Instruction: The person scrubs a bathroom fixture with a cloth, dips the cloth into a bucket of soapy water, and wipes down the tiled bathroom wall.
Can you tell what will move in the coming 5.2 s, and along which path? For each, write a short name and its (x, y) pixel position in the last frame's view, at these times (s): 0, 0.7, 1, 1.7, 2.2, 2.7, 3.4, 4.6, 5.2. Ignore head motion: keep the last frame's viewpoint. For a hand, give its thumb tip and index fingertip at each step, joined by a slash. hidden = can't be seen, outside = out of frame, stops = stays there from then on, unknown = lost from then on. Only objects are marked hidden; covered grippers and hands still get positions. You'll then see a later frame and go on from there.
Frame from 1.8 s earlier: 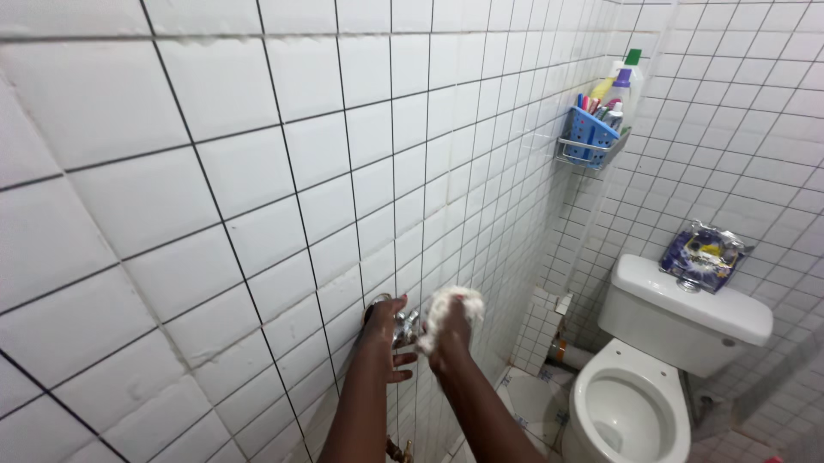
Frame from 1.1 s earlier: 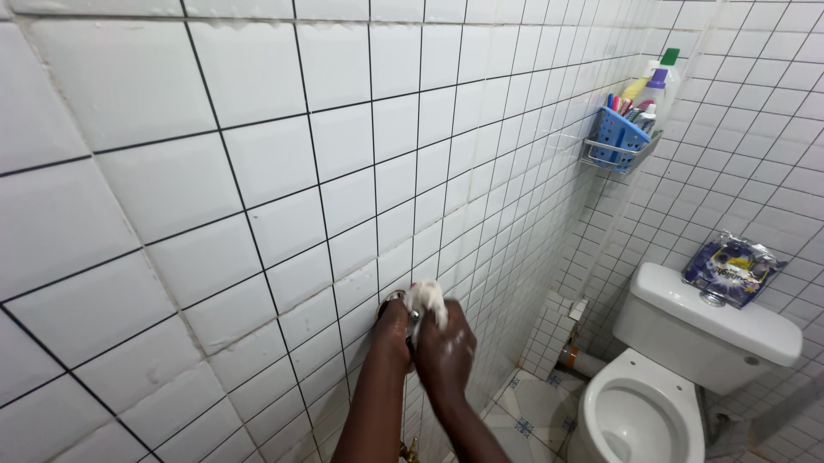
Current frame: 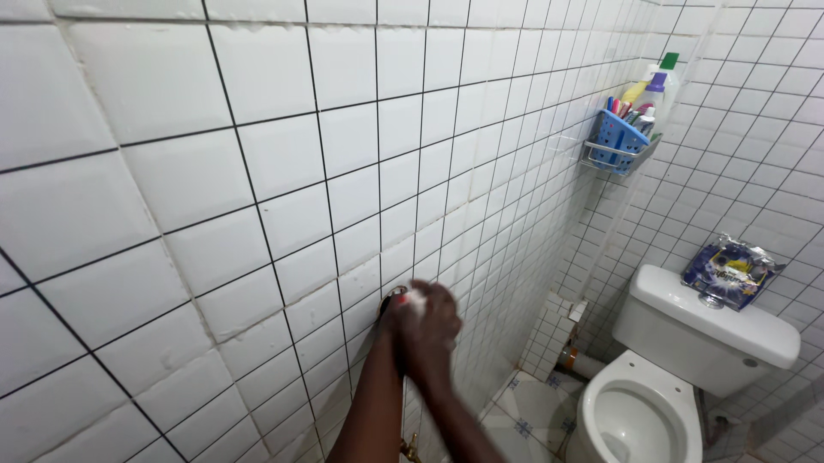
white soapy cloth: (413, 297) (463, 301) (422, 291) (443, 277) (443, 280) (446, 305) (456, 284) (403, 287) (409, 297)
left hand: (414, 288)/(429, 301) (423, 285)/(424, 309) (415, 282)/(428, 307) (420, 286)/(423, 308) (422, 286)/(426, 310) (420, 285)/(417, 300) (424, 288)/(422, 304) (384, 293)/(408, 310) (386, 288)/(397, 315)
right hand: (420, 304)/(426, 285) (491, 291)/(468, 291) (422, 289)/(437, 284) (437, 275)/(443, 280) (439, 283)/(447, 279) (442, 298)/(453, 299) (451, 284)/(456, 289) (401, 297)/(418, 279) (414, 294)/(422, 285)

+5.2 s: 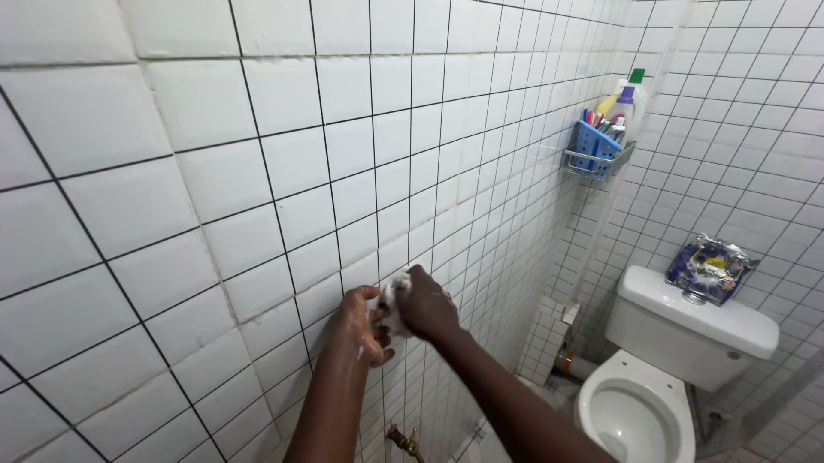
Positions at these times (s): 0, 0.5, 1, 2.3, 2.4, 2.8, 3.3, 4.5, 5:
white soapy cloth: (395, 298) (399, 302) (439, 275) (415, 294) (418, 302) (412, 298) (421, 318) (426, 347) (451, 320)
left hand: (373, 290)/(385, 317) (381, 292)/(380, 326) (404, 292)/(412, 310) (404, 294)/(415, 315) (405, 293)/(414, 316) (400, 294)/(412, 313) stops
right hand: (399, 295)/(407, 287) (407, 283)/(414, 279) (428, 267)/(448, 268) (430, 268)/(418, 292) (436, 274)/(420, 291) (418, 283)/(415, 295) (421, 313)/(420, 308) (454, 322)/(434, 333) (445, 314)/(460, 312)

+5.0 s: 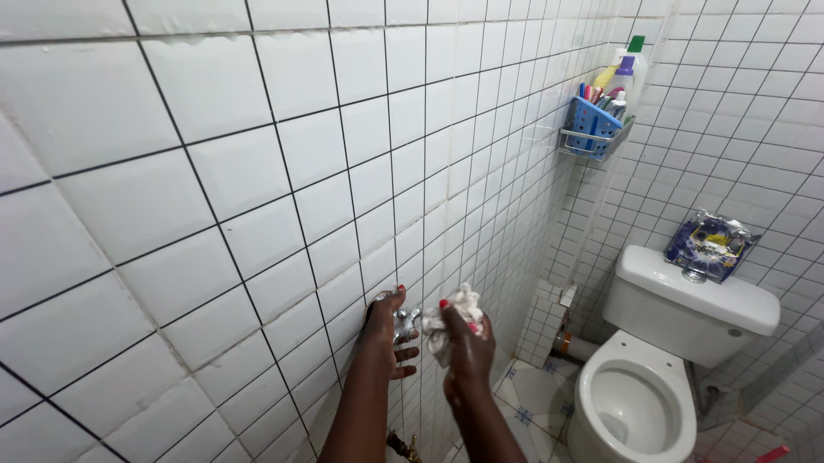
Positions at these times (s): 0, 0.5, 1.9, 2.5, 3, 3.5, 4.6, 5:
white soapy cloth: (455, 316) (429, 288) (430, 279) (428, 282) (423, 296) (412, 320) (391, 290) (391, 285)
left hand: (402, 289)/(407, 304) (403, 289)/(406, 304) (400, 287)/(411, 306) (399, 294)/(409, 312) (401, 291)/(417, 303) (400, 291)/(404, 303) (369, 300)/(397, 299) (364, 293)/(389, 301)
right hand: (448, 312)/(464, 307) (427, 277)/(429, 282) (420, 272)/(419, 276) (422, 277)/(423, 281) (414, 290)/(421, 290) (411, 328)/(415, 314) (388, 308)/(395, 277) (396, 291)/(403, 277)

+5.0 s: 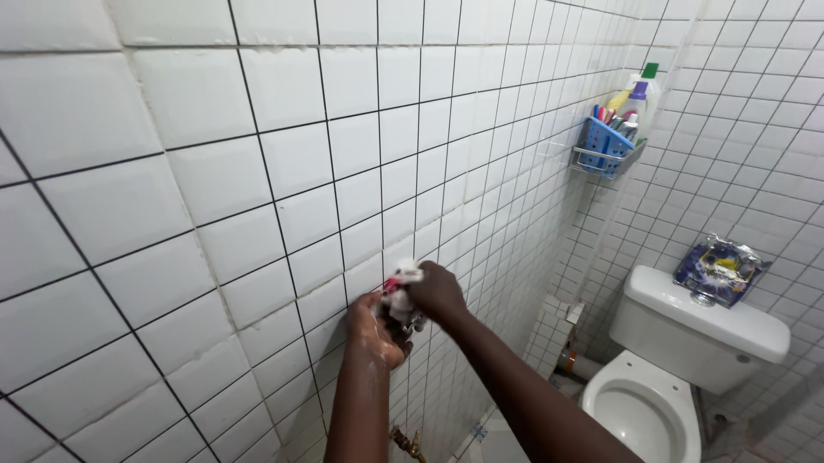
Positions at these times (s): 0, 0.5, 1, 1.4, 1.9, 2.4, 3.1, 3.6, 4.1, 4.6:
white soapy cloth: (402, 287) (397, 291) (419, 298) (408, 276) (414, 299) (396, 286) (462, 260) (424, 293) (422, 300) (434, 291)
left hand: (375, 293)/(398, 302) (377, 293)/(395, 302) (386, 297)/(395, 323) (382, 295)/(396, 311) (383, 291)/(384, 330) (378, 289)/(382, 317) (400, 288)/(412, 312) (393, 292)/(405, 304) (398, 295)/(414, 309) (408, 293)/(420, 311)
right hand: (406, 292)/(413, 280) (398, 289)/(398, 279) (420, 298)/(417, 305) (388, 323)/(401, 288) (400, 299)/(404, 307) (392, 314)/(407, 285) (445, 264)/(465, 250) (415, 282)/(414, 284) (416, 291)/(420, 287) (447, 284)/(435, 286)

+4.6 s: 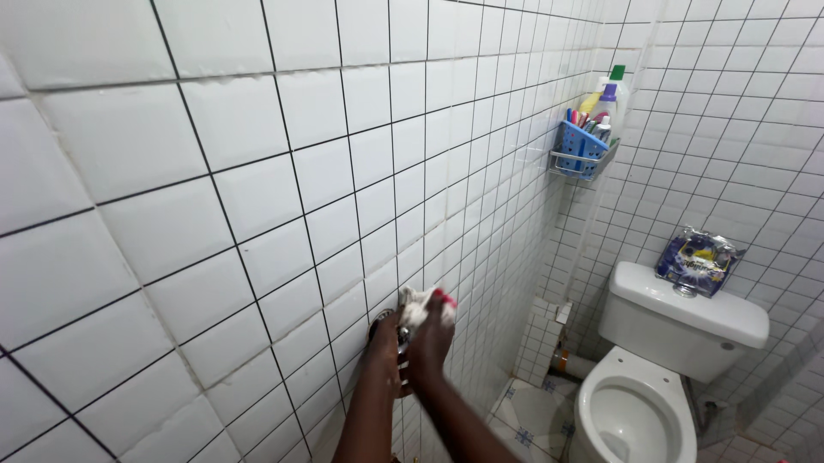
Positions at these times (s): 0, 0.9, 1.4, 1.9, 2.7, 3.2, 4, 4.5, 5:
white soapy cloth: (424, 306) (418, 311) (445, 341) (418, 307) (419, 321) (424, 316) (409, 333) (412, 329) (404, 331)
right hand: (436, 299)/(424, 300) (423, 305)/(419, 303) (452, 328)/(442, 330) (432, 291)/(418, 306) (425, 302)/(417, 310) (444, 295)/(438, 304) (409, 346)/(408, 314) (410, 339)/(403, 314) (408, 346)/(398, 317)

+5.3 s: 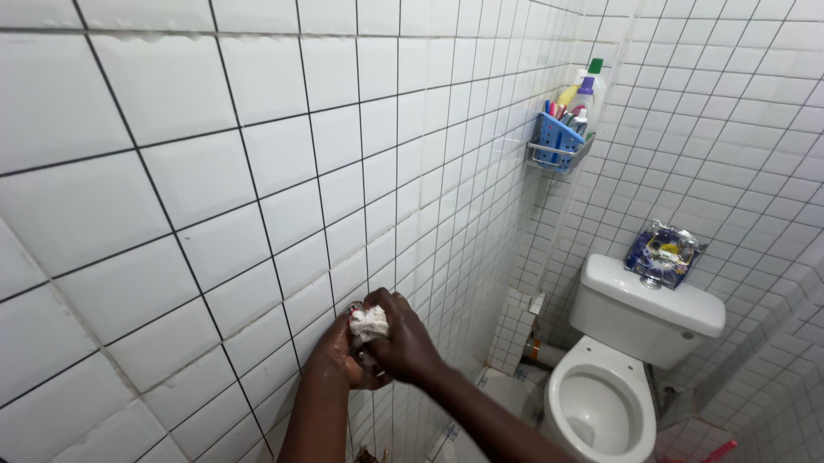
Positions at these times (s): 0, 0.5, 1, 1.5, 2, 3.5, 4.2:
white soapy cloth: (368, 324) (364, 327) (367, 324) (389, 317) (405, 274) (387, 305) (396, 323)
left hand: (359, 303)/(384, 321) (358, 304)/(382, 318) (357, 303)/(378, 319) (364, 302)/(383, 310) (370, 298)/(383, 324) stops
right hand: (373, 339)/(371, 305) (367, 340)/(363, 305) (366, 337)/(361, 306) (389, 329)/(380, 304) (406, 275)/(410, 256) (381, 315)/(389, 316) (388, 321)/(395, 321)

